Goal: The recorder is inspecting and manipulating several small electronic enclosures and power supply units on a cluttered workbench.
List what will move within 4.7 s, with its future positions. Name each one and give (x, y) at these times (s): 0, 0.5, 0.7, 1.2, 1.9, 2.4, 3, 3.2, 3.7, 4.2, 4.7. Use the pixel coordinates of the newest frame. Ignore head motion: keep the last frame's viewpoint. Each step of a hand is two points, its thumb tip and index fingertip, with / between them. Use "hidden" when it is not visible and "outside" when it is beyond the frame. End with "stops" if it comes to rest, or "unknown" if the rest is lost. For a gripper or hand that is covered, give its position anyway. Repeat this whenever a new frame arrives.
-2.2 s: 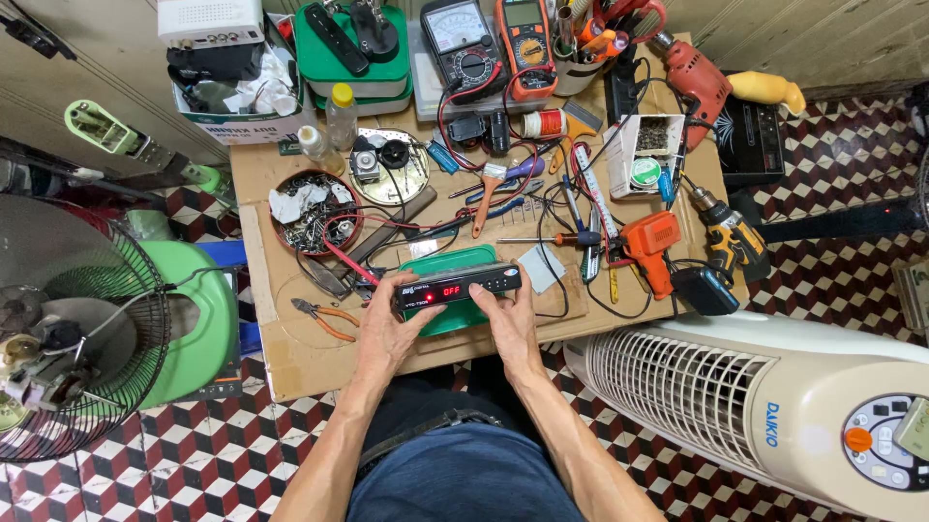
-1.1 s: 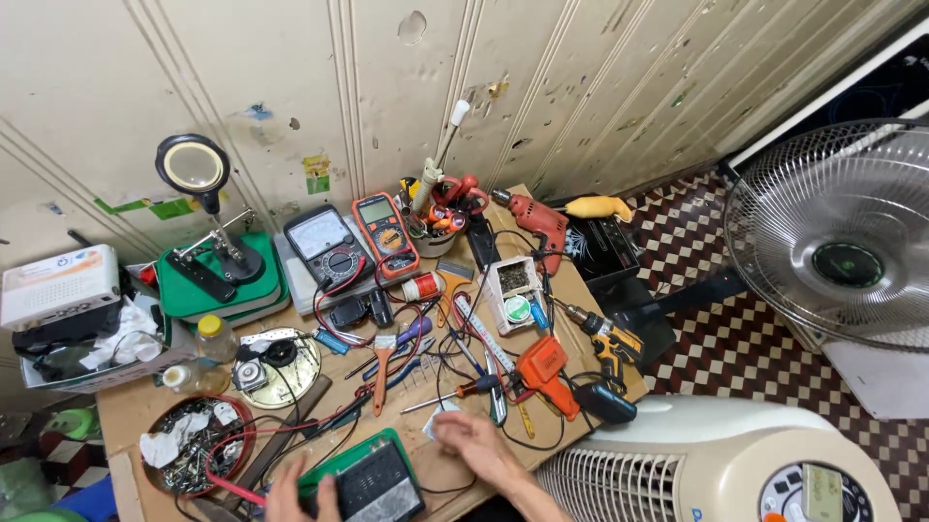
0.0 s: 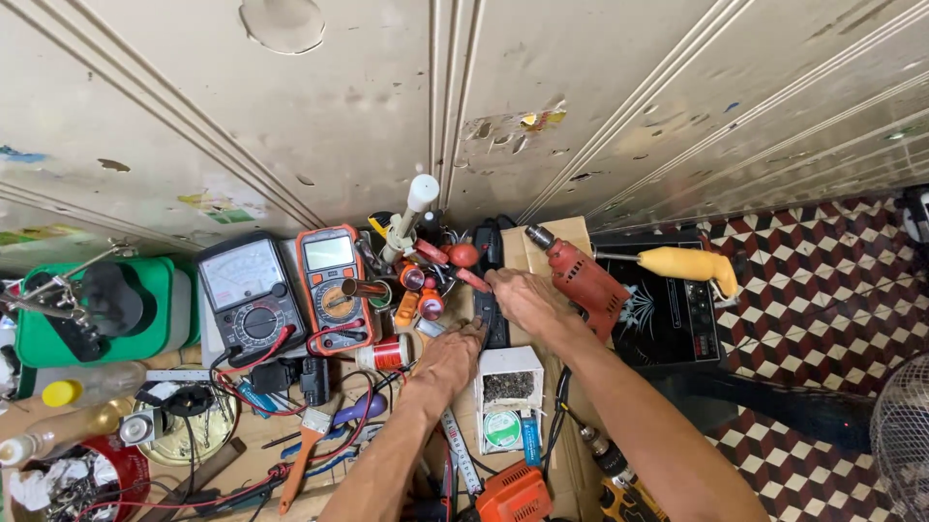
left hand: (472, 350)/(484, 329) (458, 367)/(476, 338) (392, 451)/(394, 420) outside outside outside outside outside outside outside outside
right hand: (505, 289)/(496, 286) (522, 329)/(531, 337) (569, 410)/(557, 390) outside outside outside outside outside outside outside outside

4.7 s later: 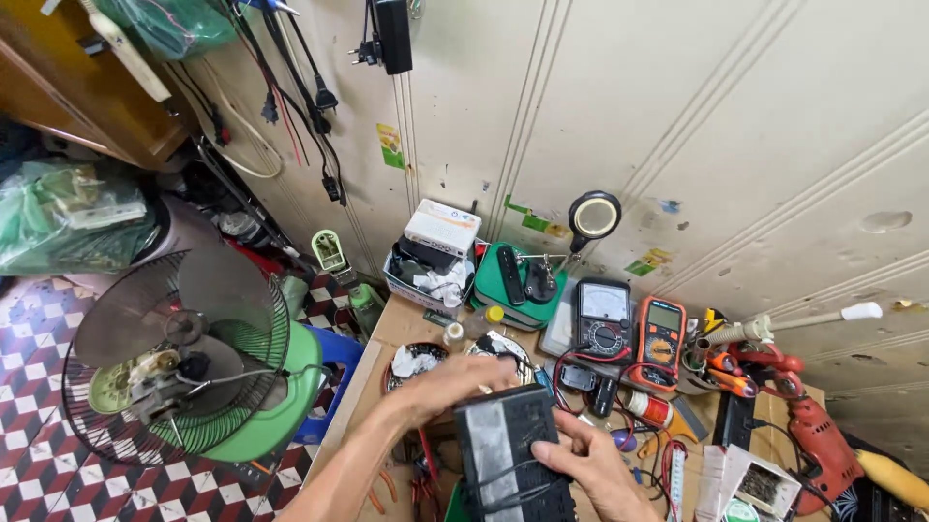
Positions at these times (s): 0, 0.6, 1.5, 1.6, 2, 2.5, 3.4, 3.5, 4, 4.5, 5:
black set-top box with power cord: (512, 461) (508, 404) (474, 303) (465, 262) (459, 239) (444, 246) stops
white set-top box: (441, 229) (456, 230) (368, 237) (342, 257) (382, 290) (402, 302) (470, 427) (506, 478) outside outside outside
black plastic front panel: (511, 274) (511, 274) (511, 274) (511, 274) (511, 274) (518, 267) (533, 415) (555, 451) outside outside outside
left hand: (507, 367)/(509, 384) (449, 232)/(423, 223) (397, 261)/(338, 219) (375, 282)/(311, 243) (411, 319)/(358, 275) (426, 343)/(378, 282) (479, 492)/(442, 394) outside/(487, 441) outside/(525, 501) outside/(560, 519) outside
right hand: (541, 450)/(539, 421) (553, 417)/(542, 414) (511, 314)/(504, 317) (494, 271)/(487, 277) (487, 259)/(461, 269) (520, 285)/(538, 280) (532, 443)/(537, 434) (550, 491)/(553, 476) outside outside outside

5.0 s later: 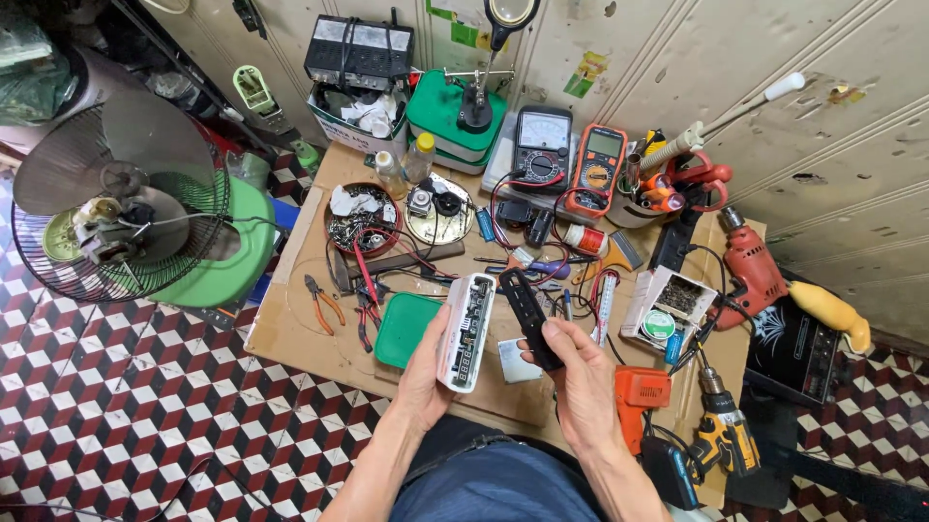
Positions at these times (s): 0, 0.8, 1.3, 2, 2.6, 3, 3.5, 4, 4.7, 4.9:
white set-top box: (466, 332) (449, 335) (444, 344) (442, 338) (468, 346) (449, 345) (436, 346) (438, 348) (459, 340) (461, 338)
black plastic front panel: (531, 319) (510, 325) (508, 328) (509, 324) (489, 315) (489, 309) (496, 310) (496, 312) (507, 320) (498, 323)
left hand: (443, 310)/(470, 311) (434, 312)/(463, 313) (430, 316)/(458, 320) (422, 319)/(453, 321) (451, 326)/(447, 308) (442, 328)/(442, 310) (424, 328)/(437, 324) (429, 330)/(439, 319) (451, 341)/(420, 307) (427, 330)/(419, 309)
right hand: (553, 330)/(541, 323) (535, 334)/(524, 329) (532, 334)/(521, 331) (534, 332)/(516, 331) (509, 324)/(501, 327) (512, 323)/(504, 317) (506, 335)/(521, 306) (509, 337)/(525, 308) (541, 328)/(530, 328) (531, 332)/(521, 333)

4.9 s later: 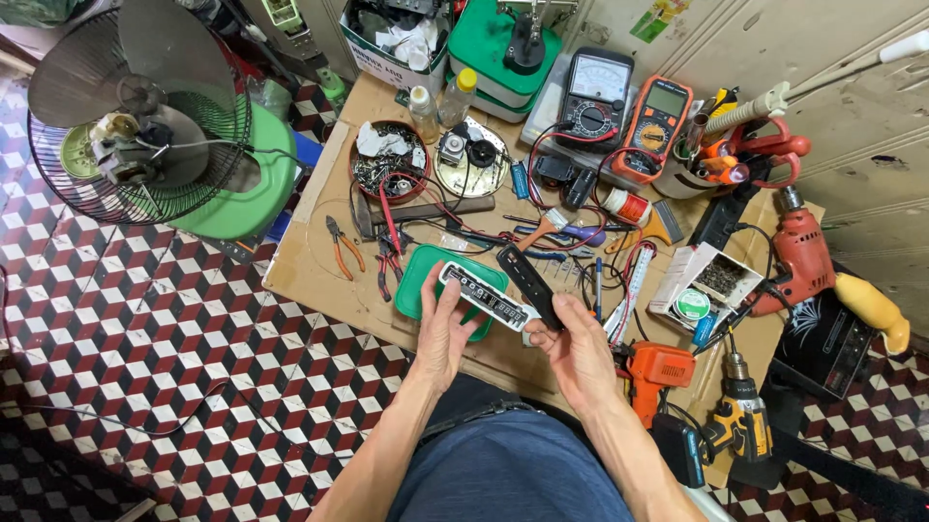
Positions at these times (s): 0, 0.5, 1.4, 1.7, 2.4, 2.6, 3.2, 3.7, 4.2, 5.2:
white set-top box: (486, 297) (488, 298) (494, 296) (493, 299) (485, 309) (481, 311) (474, 300) (479, 295) (464, 287) (453, 292)
black plastic front panel: (531, 287) (529, 286) (515, 290) (505, 294) (491, 304) (483, 306) (478, 293) (506, 280) (479, 294) (456, 286)
left hand: (453, 285)/(444, 262) (439, 282)/(443, 266) (446, 282)/(446, 265) (451, 284)/(448, 266) (438, 286)/(446, 272) (435, 289)/(436, 274) (423, 282)/(429, 272) (454, 286)/(436, 275) (462, 270)/(421, 263) (436, 281)/(423, 259)
right hand: (564, 299)/(552, 299) (561, 296)/(548, 296) (547, 298)/(532, 293) (535, 302)/(523, 293) (519, 309)/(511, 300) (507, 308)/(500, 298) (496, 323)/(502, 291) (518, 311)/(523, 281) (496, 323)/(501, 282) (483, 311)/(481, 277)

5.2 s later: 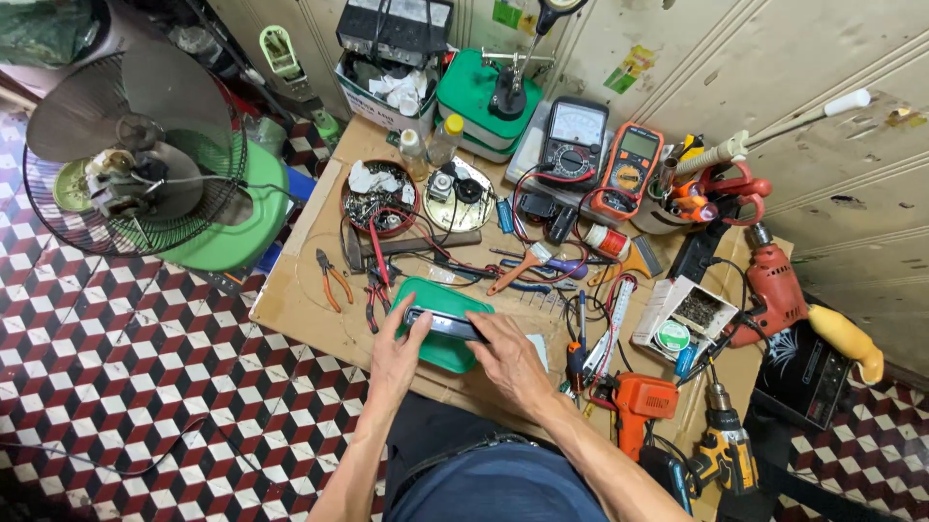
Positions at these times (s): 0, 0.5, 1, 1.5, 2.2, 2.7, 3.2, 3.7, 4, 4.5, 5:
white set-top box: (443, 328) (453, 332) (498, 350) (521, 350) (545, 346) (585, 378) (567, 370) (529, 366) (521, 359) (533, 364) (526, 368)
black plastic front panel: (446, 322) (457, 311) (500, 312) (525, 309) (554, 302) (587, 325) (564, 319) (526, 319) (520, 315) (533, 318) (527, 323)
left hand: (426, 317)/(414, 295) (437, 303)/(431, 296) (480, 318)/(472, 298) (487, 308)/(490, 303) (561, 354)/(531, 295) (612, 458)/(586, 306) (600, 442)/(562, 307) (524, 344)/(503, 311) (508, 334)/(489, 309) (507, 329)/(492, 311) (497, 319)/(494, 315)
right hand: (472, 347)/(470, 313) (481, 339)/(481, 306) (529, 333)/(520, 310) (588, 316)/(551, 311) (586, 306)/(562, 306) (582, 312)/(545, 310) (579, 310)/(559, 319) (562, 311)/(552, 320) (572, 309)/(556, 312) (601, 322)/(572, 316) (587, 327)/(564, 323)

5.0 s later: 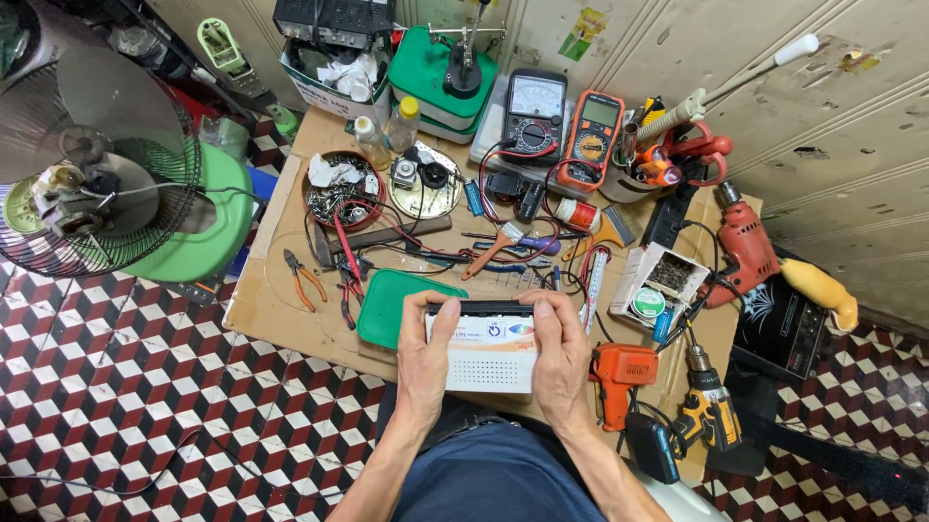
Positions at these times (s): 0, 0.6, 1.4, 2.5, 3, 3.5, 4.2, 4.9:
white set-top box: (486, 352) (487, 351) (494, 350) (480, 286) (469, 276) (466, 282) (469, 325) (459, 289)
black plastic front panel: (485, 307) (487, 308) (493, 306) (439, 286) (427, 274) (419, 277) (419, 315) (460, 305)
left hand: (453, 306)/(452, 302) (457, 308)/(456, 303) (464, 301)/(465, 301) (439, 308)/(436, 276) (425, 298)/(427, 269) (413, 302)/(420, 243) (415, 317)/(430, 290) (439, 326)/(443, 272)
right hand: (544, 305)/(523, 304) (540, 306)/(529, 304) (547, 305)/(538, 305) (493, 243)/(472, 247) (486, 234)/(470, 234) (473, 246)/(477, 227) (470, 305)/(490, 287) (459, 300)/(498, 255)

